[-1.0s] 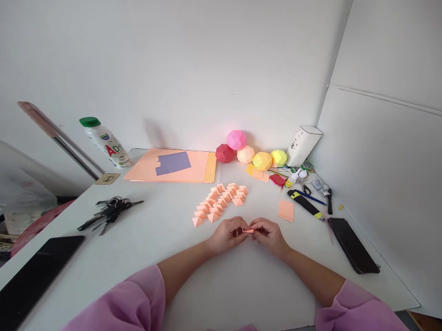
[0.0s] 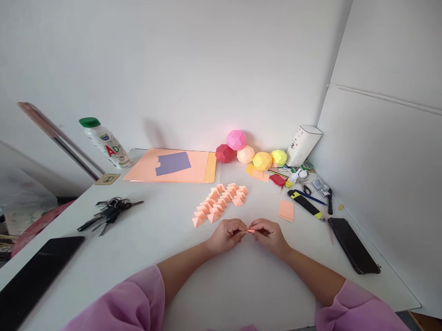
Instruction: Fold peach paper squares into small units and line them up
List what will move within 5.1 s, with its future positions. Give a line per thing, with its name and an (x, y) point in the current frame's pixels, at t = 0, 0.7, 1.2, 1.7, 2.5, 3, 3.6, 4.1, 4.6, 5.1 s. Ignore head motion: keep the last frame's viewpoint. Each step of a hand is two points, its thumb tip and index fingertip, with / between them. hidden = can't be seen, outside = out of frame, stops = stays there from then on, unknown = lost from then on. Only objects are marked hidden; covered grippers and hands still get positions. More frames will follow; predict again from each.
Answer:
folded peach paper unit: (251, 231) (249, 230) (251, 227) (251, 228) (248, 223) (246, 217) (245, 217) (246, 217) (246, 222) (244, 221)
left hand: (248, 231)/(248, 237) (248, 231)/(244, 236) (248, 229)/(246, 234) (248, 228)/(247, 230) (244, 219)/(242, 231) (242, 216)/(240, 226) (243, 217)/(243, 215) (243, 217)/(240, 219) (246, 219)/(240, 225) (243, 214)/(241, 224)
right hand: (253, 232)/(251, 233) (248, 233)/(248, 235) (248, 230)/(254, 235) (249, 229)/(254, 234) (250, 224)/(252, 222) (244, 222)/(243, 212) (245, 221)/(247, 227) (246, 218)/(246, 225) (243, 224)/(249, 233) (246, 219)/(246, 222)

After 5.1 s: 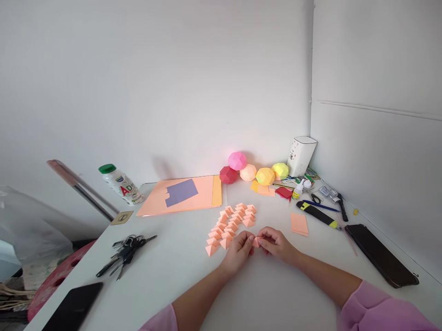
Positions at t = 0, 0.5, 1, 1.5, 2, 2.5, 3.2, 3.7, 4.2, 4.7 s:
folded peach paper unit: (256, 242) (255, 238) (252, 233) (246, 227) stops
left hand: (255, 234)/(254, 245) (251, 233)/(252, 234) (278, 283)/(281, 251) outside/(295, 276) outside/(292, 275) (291, 318)/(281, 257) outside/(295, 282) (290, 327)/(291, 271) outside/(297, 282) outside/(296, 279)
right hand: (258, 240)/(259, 242) (259, 237)/(258, 242) (258, 233)/(255, 236) (250, 225)/(249, 229) (251, 225)/(249, 225) (258, 225)/(248, 239) (240, 250)/(247, 266) (253, 229)/(253, 237) (242, 248)/(248, 258) (237, 249)/(241, 261)

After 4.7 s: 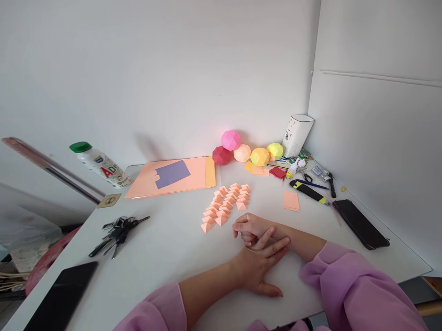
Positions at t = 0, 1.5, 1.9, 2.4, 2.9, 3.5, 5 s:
peach paper square: (291, 200) (291, 200) (291, 200) (291, 200) (291, 200) (276, 199) (265, 228)
left hand: (282, 303)/(287, 248) (284, 300)/(291, 249) (285, 302)/(293, 249) (284, 298)/(291, 250) (280, 281)/(285, 255) (279, 281)/(286, 255) (264, 223)/(262, 226)
right hand: (233, 225)/(237, 235) (236, 224)/(239, 235) (236, 224)/(240, 235) (236, 225)/(241, 233) (267, 197)/(266, 200) (274, 204)/(276, 194) (265, 231)/(262, 232)

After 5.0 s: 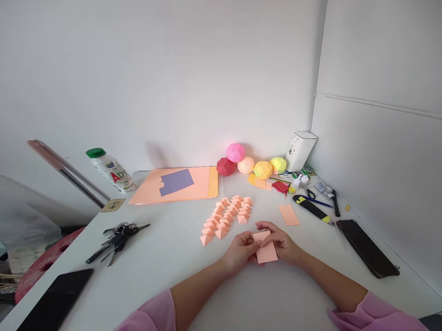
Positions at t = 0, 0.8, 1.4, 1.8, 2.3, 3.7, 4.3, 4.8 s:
right hand: (265, 249)/(262, 249) (266, 238)/(265, 240) (265, 241)/(264, 240) (265, 240)/(267, 243) stops

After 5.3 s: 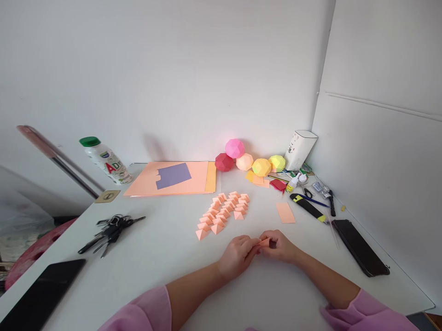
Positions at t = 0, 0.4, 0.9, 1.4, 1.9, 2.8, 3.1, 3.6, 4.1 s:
peach paper square: (263, 244) (263, 244) (258, 238) (257, 239) (259, 237) (256, 231) (259, 230) stops
left hand: (258, 246)/(264, 246) (260, 246)/(267, 249) (258, 238)/(257, 235) (263, 244)/(265, 254) (255, 247)/(254, 248) (253, 236)/(247, 241) (257, 237)/(249, 242) (255, 233)/(258, 239) (255, 234)/(258, 239)
right hand: (258, 250)/(258, 250) (263, 251)/(260, 252) (265, 245)/(267, 244) (262, 247)/(265, 247) (266, 246)/(263, 245) (266, 238)/(270, 239) (263, 232)/(267, 234) (261, 236)/(264, 237) (261, 237)/(263, 237)

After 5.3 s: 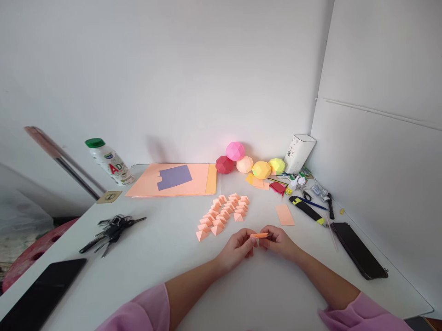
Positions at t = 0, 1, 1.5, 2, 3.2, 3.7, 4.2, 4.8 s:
left hand: (256, 237)/(258, 243) (255, 235)/(259, 239) (255, 235)/(253, 244) (257, 237)/(254, 245) (252, 228)/(253, 241) (254, 231)/(255, 241) (258, 237)/(257, 243) (259, 237)/(256, 243)

